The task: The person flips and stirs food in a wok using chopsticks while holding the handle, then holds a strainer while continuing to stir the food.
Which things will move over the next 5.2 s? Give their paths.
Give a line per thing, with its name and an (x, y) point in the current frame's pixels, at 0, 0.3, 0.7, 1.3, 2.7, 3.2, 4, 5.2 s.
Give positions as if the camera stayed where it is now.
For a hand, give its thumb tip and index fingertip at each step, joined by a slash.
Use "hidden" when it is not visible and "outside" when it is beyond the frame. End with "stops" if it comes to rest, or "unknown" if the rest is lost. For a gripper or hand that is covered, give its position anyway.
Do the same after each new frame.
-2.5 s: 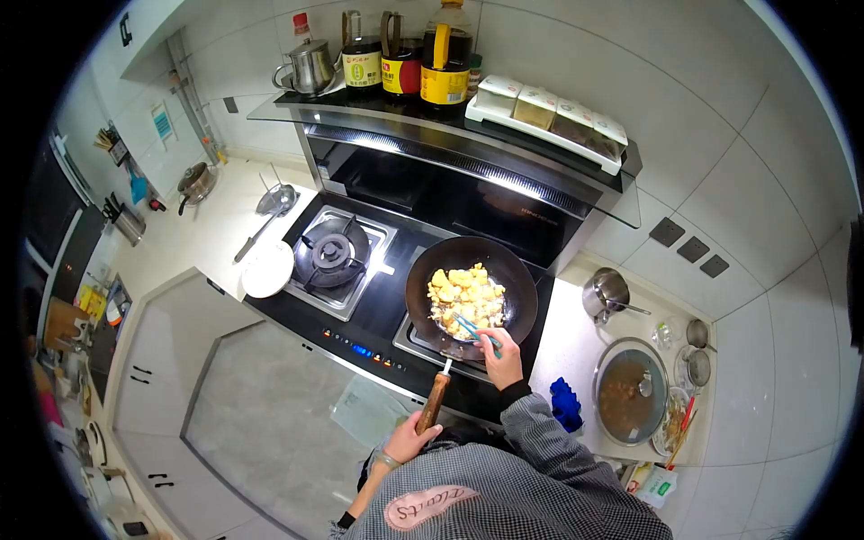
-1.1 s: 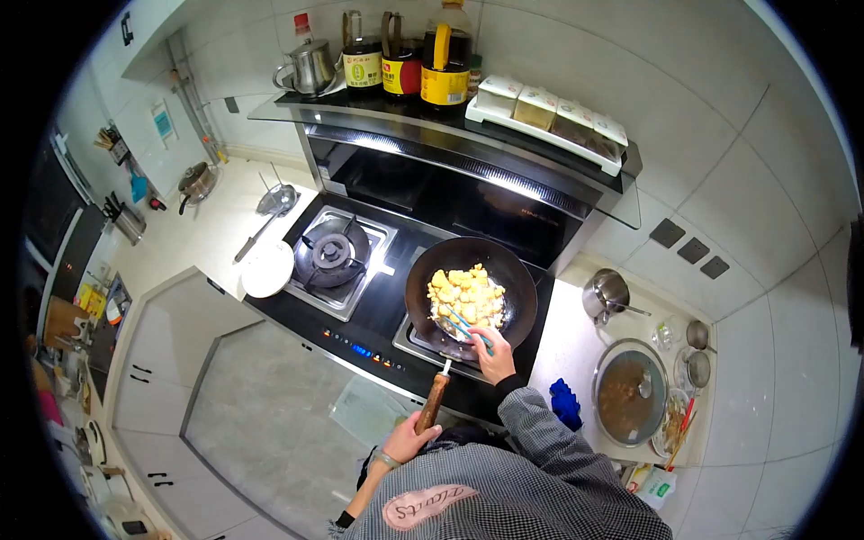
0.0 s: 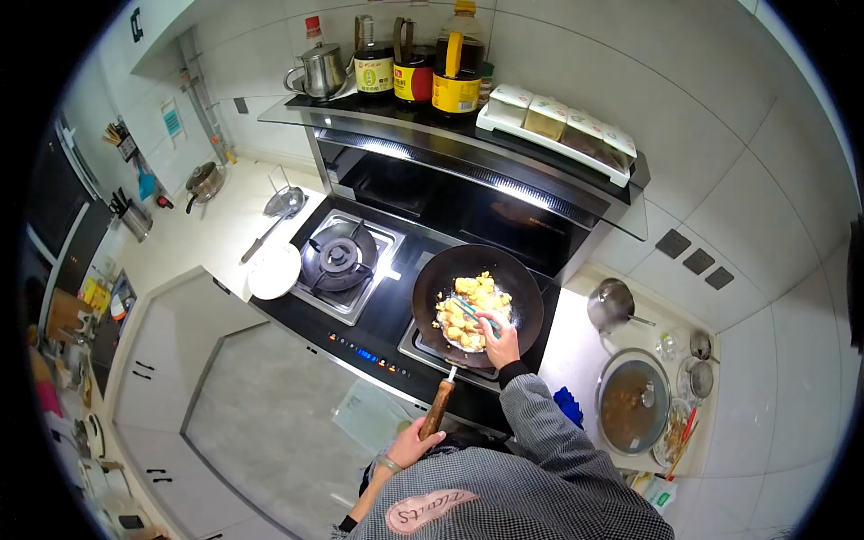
pair of blue chopsticks: (475, 315) (488, 319) (496, 306) (492, 322) (489, 327) (494, 341) (485, 336) (484, 345)
right hand: (479, 321)/(474, 317) (486, 322)/(483, 318) (497, 311)/(495, 304) (501, 330)/(498, 324) (496, 331)/(493, 327) (496, 343)/(492, 338) (492, 341)/(489, 337) (491, 351)/(488, 345)

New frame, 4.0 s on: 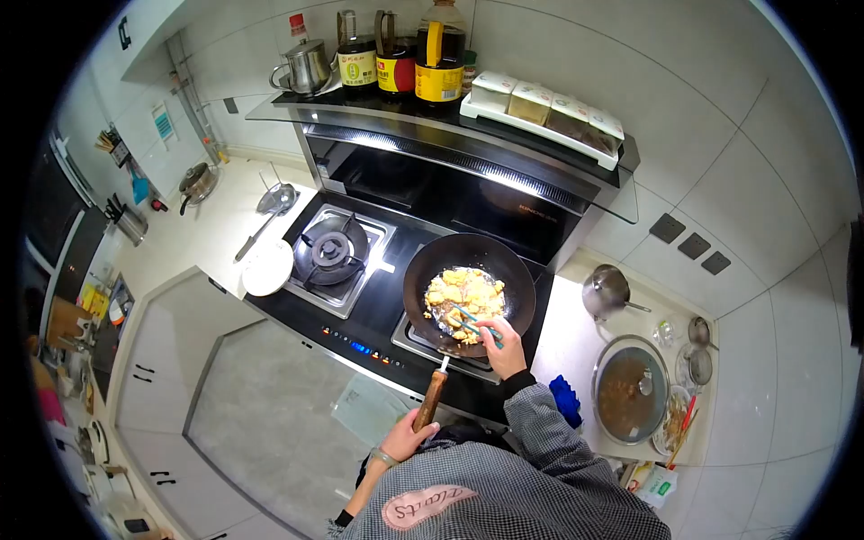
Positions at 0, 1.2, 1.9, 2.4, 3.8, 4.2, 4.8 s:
pair of blue chopsticks: (475, 324) (474, 333) (480, 332) (476, 323) (498, 315) (484, 322) (502, 298)
right hand: (483, 329)/(479, 325) (482, 340)/(478, 334) (492, 337)/(486, 335) (489, 321)/(481, 319) (504, 318)/(501, 314) (496, 325)/(491, 322) (503, 304)/(500, 299)

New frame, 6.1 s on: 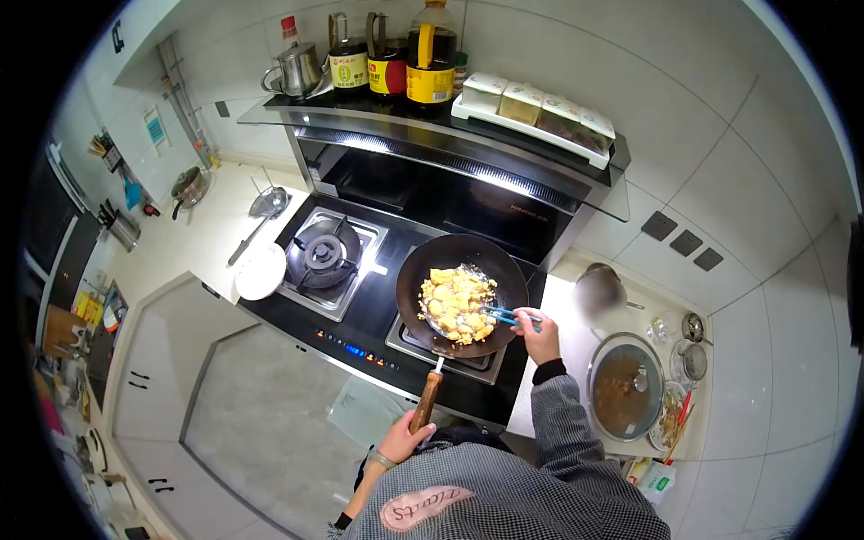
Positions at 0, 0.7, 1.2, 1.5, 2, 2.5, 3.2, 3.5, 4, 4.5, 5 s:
pair of blue chopsticks: (509, 316) (504, 333) (498, 335) (492, 332) (508, 334) (491, 340) (467, 337) (454, 320) (461, 324) (447, 299) (466, 316)
right hand: (519, 314)/(513, 314) (518, 331)/(510, 330) (508, 335)/(504, 334) (502, 332)/(498, 330) (522, 332)/(515, 334) (503, 342)/(498, 340) (475, 340)/(471, 337) (465, 327)/(462, 323) (470, 327)/(465, 324) (452, 304)/(450, 300) (468, 319)/(467, 313)

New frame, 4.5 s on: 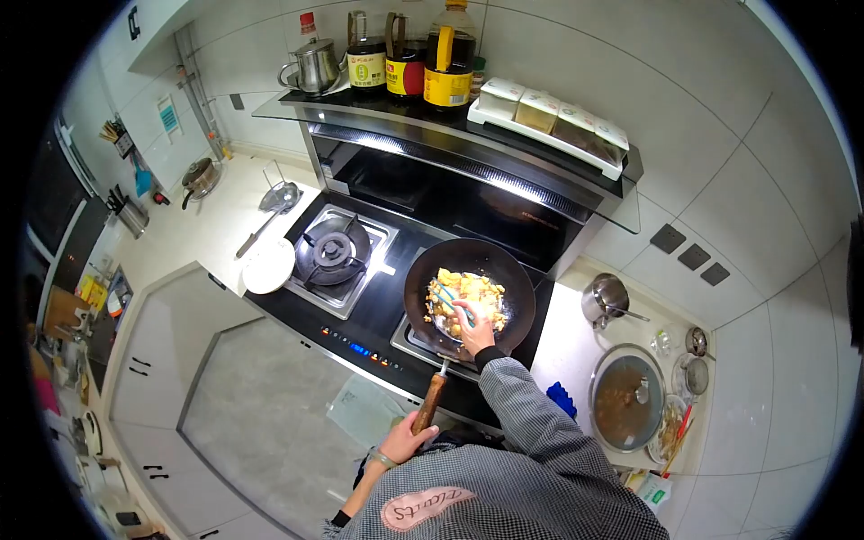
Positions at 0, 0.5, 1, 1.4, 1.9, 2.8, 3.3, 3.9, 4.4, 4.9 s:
pair of blue chopsticks: (455, 302) (473, 321) (465, 302) (476, 311) (483, 312) (490, 310) (479, 310) (506, 323) (513, 322) (511, 299)
right hand: (459, 308)/(458, 303) (475, 323)/(474, 318) (473, 312)/(471, 307) (487, 313)/(483, 310) (492, 313)/(487, 310) (505, 313)/(498, 312) (491, 315)/(486, 311) (515, 324)/(510, 323) (526, 321)/(518, 320) (515, 308)/(513, 301)

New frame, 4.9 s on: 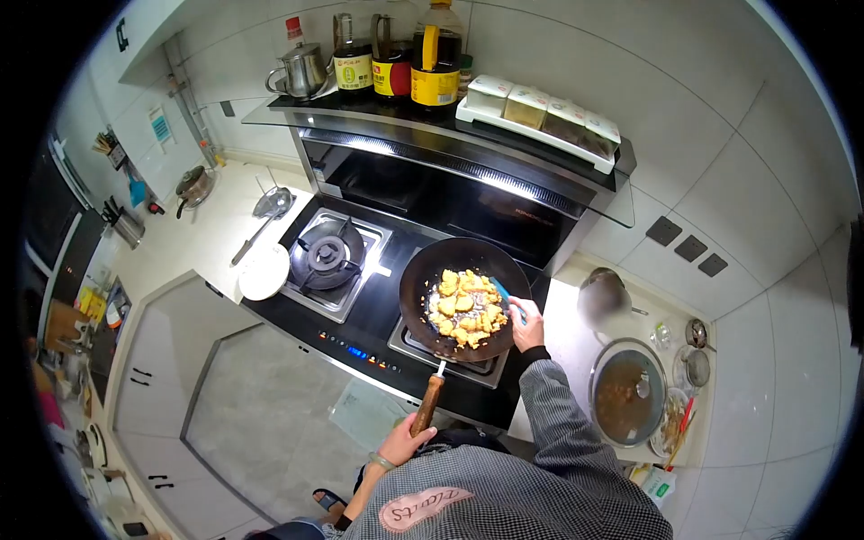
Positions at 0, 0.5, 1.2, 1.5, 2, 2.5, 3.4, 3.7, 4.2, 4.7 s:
pair of blue chopsticks: (506, 297) (486, 342) (494, 330) (498, 344) (536, 367) (708, 365) (727, 402) (720, 404) (486, 366) (503, 314)
mesh strainer with red handle: (695, 373) (695, 373) (695, 373) (695, 373) (695, 373) (695, 373) (705, 369) (698, 345) (431, 281) (398, 280)
left hand: (434, 431)/(425, 419) (434, 430)/(426, 419) (431, 436)/(427, 421) (425, 438)/(422, 420) (436, 426)/(423, 395) (666, 420)/(665, 414) (694, 401)/(687, 395) (675, 386)/(666, 380) (392, 349)/(391, 352) (366, 345)/(368, 349)
right hand: (510, 306)/(508, 300) (495, 349)/(491, 343) (495, 336)/(491, 330) (498, 354)/(498, 347) (548, 378)/(541, 370) (717, 401)/(710, 388) (726, 442)/(726, 429) (718, 449)/(719, 435) (503, 378)/(498, 369) (503, 324)/(503, 318)

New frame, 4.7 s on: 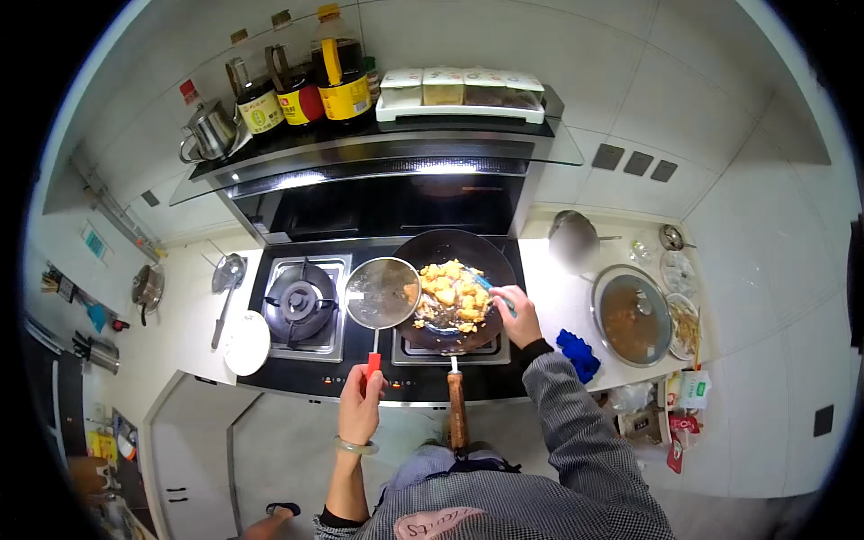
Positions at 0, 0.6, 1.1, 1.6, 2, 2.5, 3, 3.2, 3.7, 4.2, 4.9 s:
pair of blue chopsticks: (491, 290) (452, 319) (490, 305) (451, 319) (447, 324) (475, 303) (484, 306) (492, 315) (489, 311) (476, 316) (441, 311)
mesh strainer with red handle: (382, 298) (384, 277) (378, 275) (376, 280) (384, 281) (385, 280) (387, 280) (390, 280) (396, 282) (394, 281) (392, 276)
left hand: (378, 373)/(381, 376) (372, 346)/(374, 352) (361, 341)/(364, 346) (361, 345)/(362, 351) (367, 346)/(370, 351) (369, 345)/(371, 350) (370, 343)/(371, 348) (373, 344)/(374, 350) (376, 345)/(377, 350) (374, 344)/(374, 350) (372, 338)/(373, 344)
right hand: (495, 300)/(492, 294) (459, 324)/(454, 318) (493, 312)/(492, 305) (462, 324)/(459, 319) (455, 337)/(452, 329) (483, 305)/(480, 301) (491, 305)/(488, 304) (502, 316)/(499, 314) (499, 315)/(496, 312) (483, 316)/(480, 315) (453, 317)/(451, 314)

